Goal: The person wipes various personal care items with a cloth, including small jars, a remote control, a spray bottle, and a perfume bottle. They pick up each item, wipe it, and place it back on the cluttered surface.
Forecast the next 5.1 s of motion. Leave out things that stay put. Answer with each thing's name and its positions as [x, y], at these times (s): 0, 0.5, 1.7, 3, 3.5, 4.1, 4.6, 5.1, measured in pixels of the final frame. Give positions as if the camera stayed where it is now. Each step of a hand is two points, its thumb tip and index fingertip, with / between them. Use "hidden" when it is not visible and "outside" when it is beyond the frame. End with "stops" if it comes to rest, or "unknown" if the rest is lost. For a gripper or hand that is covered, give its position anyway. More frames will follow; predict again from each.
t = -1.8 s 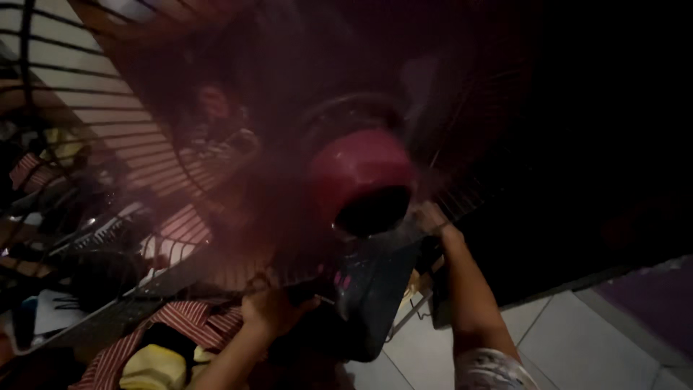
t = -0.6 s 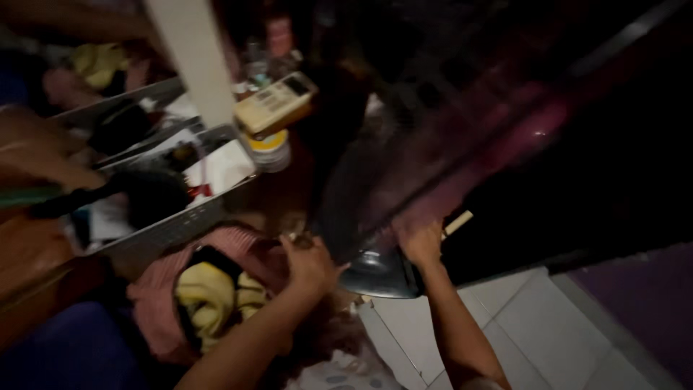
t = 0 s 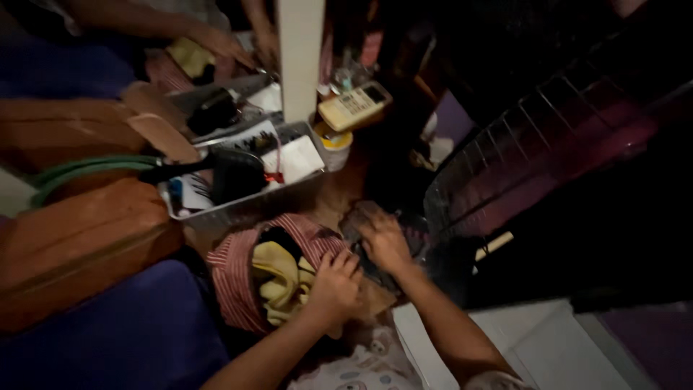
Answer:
gray wiping cloth: [374, 233] [368, 234] [312, 136] hidden hidden outside outside outside
white baby powder bottle with pink cap: hidden outside [268, 168] [170, 166] [168, 164] [168, 159] [164, 157] [162, 155]
left hand: [362, 296]/[359, 270] [359, 174]/[355, 170] [237, 192]/[249, 144] [180, 186]/[168, 126] [181, 189]/[163, 125] [186, 187]/[165, 129] stops
right hand: [367, 242]/[357, 223] [378, 222]/[379, 203] [272, 151]/[321, 90] [341, 4]/outside unknown

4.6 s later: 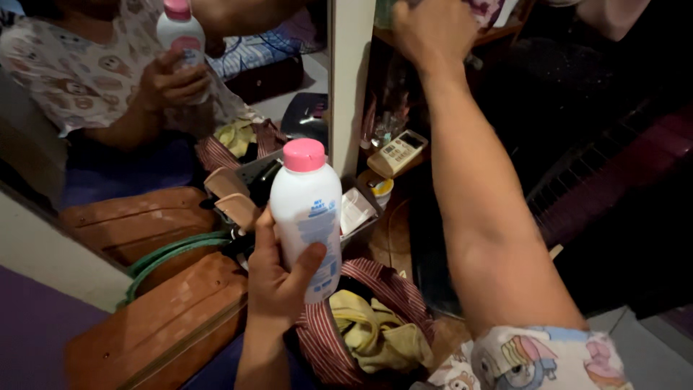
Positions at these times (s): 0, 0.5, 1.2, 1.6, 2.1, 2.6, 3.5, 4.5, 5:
black and pink table fan: [596, 179] [596, 179] [596, 179] [596, 179] [596, 179] [596, 179] [549, 190] [545, 185] [549, 166]
gray wiping cloth: [444, 8] [512, 15] [462, 4] [466, 34] [470, 71] [367, 213] [515, 261] [544, 305] [534, 316]
white baby powder bottle with pink cap: [307, 221] [305, 220] [312, 221] [301, 222] [286, 211] [328, 216] outside outside outside
left hand: [320, 244]/[289, 199] [318, 242]/[286, 200] [324, 244]/[292, 200] [316, 246]/[282, 203] [301, 238]/[270, 199] [314, 245]/[311, 202] outside [495, 336]/[475, 321] [507, 331]/[466, 316]
right hand: [410, 2]/[431, 4] [455, 2]/outside [383, 29]/[431, 20] [397, 53]/[433, 35] [410, 58]/[413, 37] [337, 246]/[350, 195] [505, 257]/[508, 249] [542, 285]/[557, 274] [544, 295]/[570, 294]

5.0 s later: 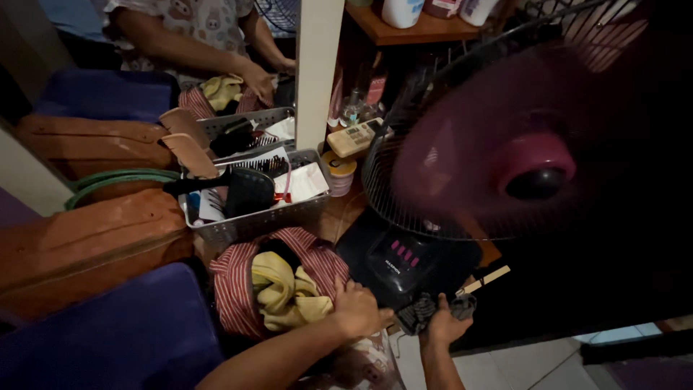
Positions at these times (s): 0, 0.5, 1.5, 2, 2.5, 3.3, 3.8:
black and pink table fan: [466, 179] [471, 175] [445, 197] [440, 201] stops
gray wiping cloth: [428, 311] [421, 317] [437, 333] [505, 298] [503, 291] [435, 348] [376, 322]
left hand: [391, 313]/[365, 296] [388, 307]/[367, 287] [377, 309]/[377, 274] [399, 335]/[413, 312] [395, 350]/[408, 329] outside/[372, 374] [255, 377]/[254, 363]
right hand: [439, 294]/[463, 299] [434, 302]/[455, 301] [444, 333]/[455, 328] [503, 304]/[516, 294] [491, 295]/[496, 286] [436, 348]/[445, 326] [363, 353]/[353, 334]

